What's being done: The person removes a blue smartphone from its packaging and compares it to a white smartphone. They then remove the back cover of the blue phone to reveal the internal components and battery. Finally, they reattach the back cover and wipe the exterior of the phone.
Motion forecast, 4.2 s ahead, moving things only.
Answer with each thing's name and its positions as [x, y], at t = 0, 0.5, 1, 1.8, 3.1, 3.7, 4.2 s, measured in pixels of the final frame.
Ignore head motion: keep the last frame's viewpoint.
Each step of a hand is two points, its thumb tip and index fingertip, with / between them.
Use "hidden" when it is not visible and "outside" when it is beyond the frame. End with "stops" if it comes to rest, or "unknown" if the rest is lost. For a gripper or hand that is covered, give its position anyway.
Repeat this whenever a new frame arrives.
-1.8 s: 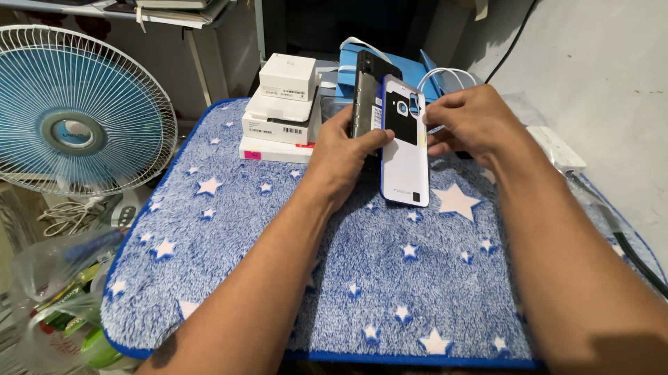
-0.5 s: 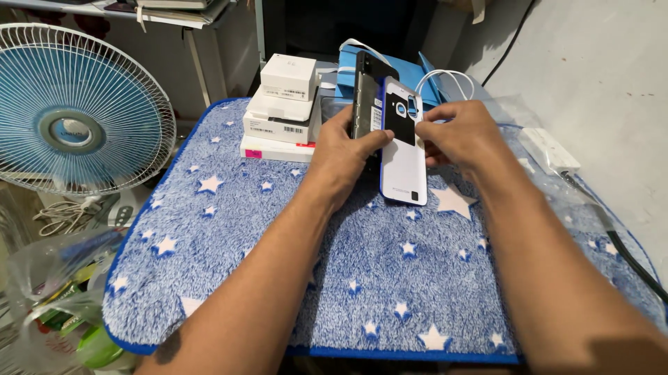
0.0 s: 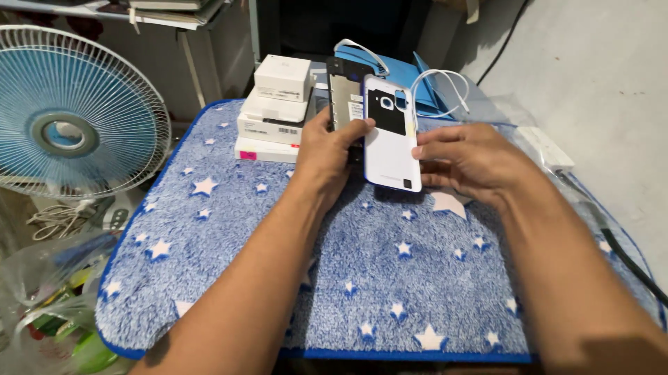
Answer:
smartphone body with exposed silver internals: [352, 107] [346, 103] [356, 102] [384, 104] [385, 105] [385, 104] [383, 109]
blue phone back cover with white interior: [392, 133] [441, 122] [431, 157] stops
left hand: [372, 124]/[368, 112] [332, 93]/[341, 94] [329, 95]/[341, 100] [353, 101]/[367, 107] [354, 104]/[364, 101] [353, 104]/[363, 102] [349, 105]/[367, 111]
right hand: [421, 147]/[416, 145] [462, 130]/[462, 127] [452, 107]/[448, 107] [402, 136]/[401, 115] [408, 135]/[402, 116] [408, 136]/[404, 118] [405, 135]/[397, 123]

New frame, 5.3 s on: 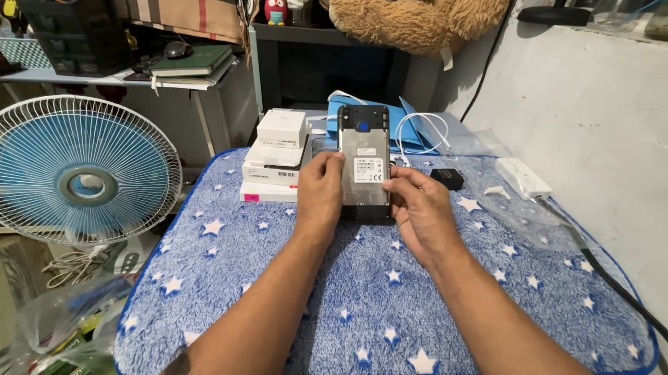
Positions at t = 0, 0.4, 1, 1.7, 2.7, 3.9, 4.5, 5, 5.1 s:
smartphone body with exposed silver internals: [365, 164] [365, 162] [372, 165] [374, 169] [377, 175] [375, 176] [371, 175] stops
left hand: [339, 154]/[352, 164] [342, 154]/[351, 159] [348, 157]/[356, 162] [353, 159]/[360, 165] [353, 161]/[359, 168] [351, 160]/[359, 166] [368, 169]/[356, 164] stops
right hand: [389, 180]/[381, 172] [396, 155]/[387, 151] [390, 116]/[385, 121] [379, 110]/[392, 113] [366, 121]/[367, 117] [367, 119]/[373, 120] [355, 126]/[366, 119] [359, 116]/[361, 117] [355, 130]/[359, 118]

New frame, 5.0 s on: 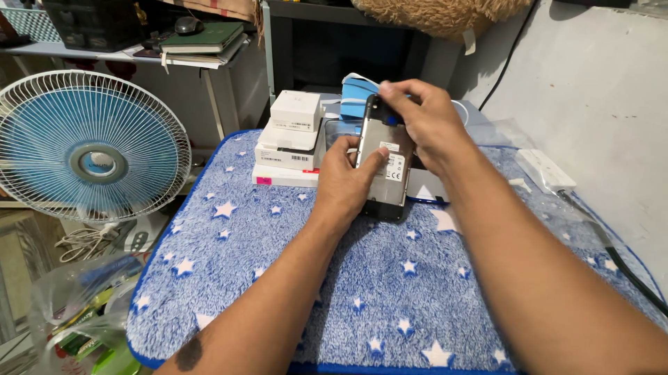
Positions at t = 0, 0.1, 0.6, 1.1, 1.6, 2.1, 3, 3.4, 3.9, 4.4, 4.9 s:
right hand: [381, 95]/[382, 97] [377, 111]/[380, 98] [382, 112]/[385, 98] [383, 89]/[382, 96] [374, 92]/[381, 97] [381, 103]/[377, 92] [416, 71]/[399, 95] [426, 79]/[408, 84] [415, 96]/[402, 89] [388, 106]/[395, 90] [388, 156]/[404, 83]

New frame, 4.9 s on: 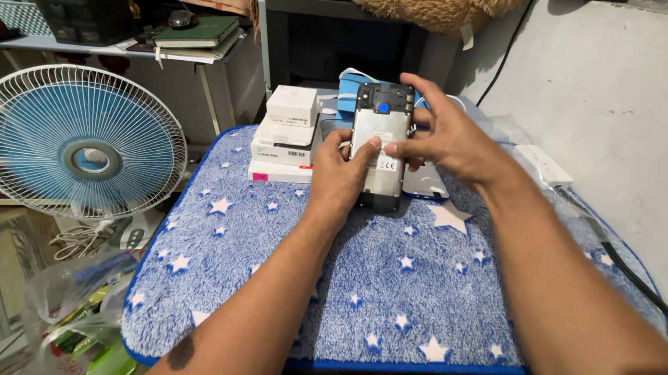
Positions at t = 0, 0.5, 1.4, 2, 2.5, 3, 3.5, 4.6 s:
right hand: [387, 152]/[403, 79] [381, 193]/[396, 122] [394, 101]/[397, 113] [393, 142]/[397, 149] [393, 200]/[397, 196] [367, 198]/[380, 197] [401, 186]/[388, 195] [405, 186]/[390, 188]

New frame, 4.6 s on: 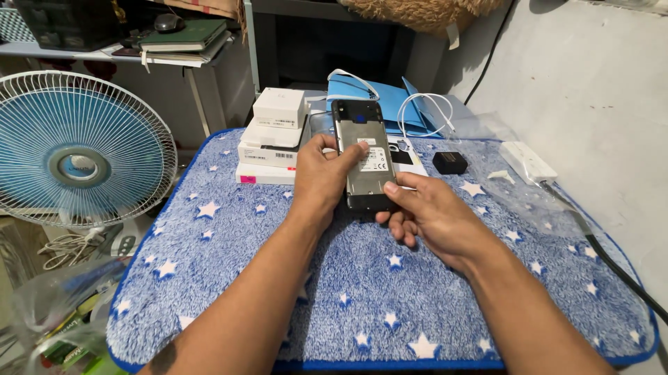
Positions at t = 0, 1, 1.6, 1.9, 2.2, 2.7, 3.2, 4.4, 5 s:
smartphone body with exposed silver internals: [364, 156] [364, 155] [360, 155] [367, 140] [385, 144] [401, 141] [403, 142] [412, 141] [409, 151]
left hand: [365, 144]/[351, 146] [362, 148]/[348, 151] [356, 143]/[344, 156] [333, 125]/[358, 146] [376, 137]/[376, 127] [427, 185]/[385, 116] [408, 124]/[370, 93] [411, 139]/[385, 87] [394, 102]/[390, 107]
right hand: [388, 186]/[375, 187] [347, 197]/[381, 169] [347, 207]/[365, 149] [364, 182]/[368, 144] [414, 153]/[376, 145] [435, 151]/[398, 142] [434, 152]/[388, 142] [443, 153]/[401, 142] [439, 156]/[392, 149]

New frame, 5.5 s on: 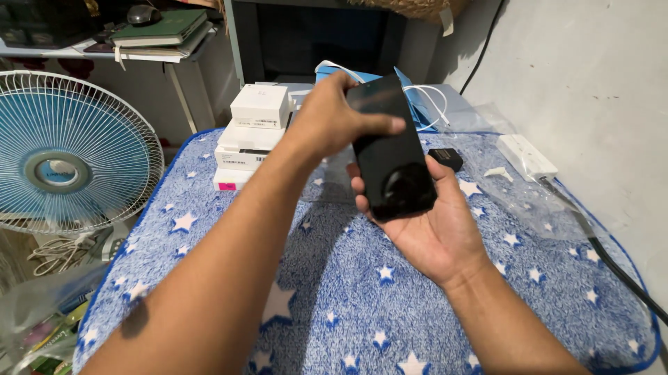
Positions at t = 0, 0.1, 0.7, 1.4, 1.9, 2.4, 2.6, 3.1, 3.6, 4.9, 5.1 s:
left hand: [397, 129]/[363, 95] [389, 105]/[365, 100] [401, 141]/[368, 80] [381, 89]/[363, 99] [414, 170]/[369, 78] [407, 103]/[365, 89] [391, 81]/[365, 94] [409, 171]/[371, 69] [401, 124]/[362, 86] [376, 81]/[365, 84] [374, 80]/[370, 81]
right hand: [425, 157]/[376, 151] [424, 158]/[373, 151] [426, 159]/[380, 150] [420, 160]/[369, 153] [429, 160]/[385, 152] [420, 158]/[372, 149] [420, 158]/[369, 150] [430, 160]/[392, 147] [424, 160]/[379, 148] stops

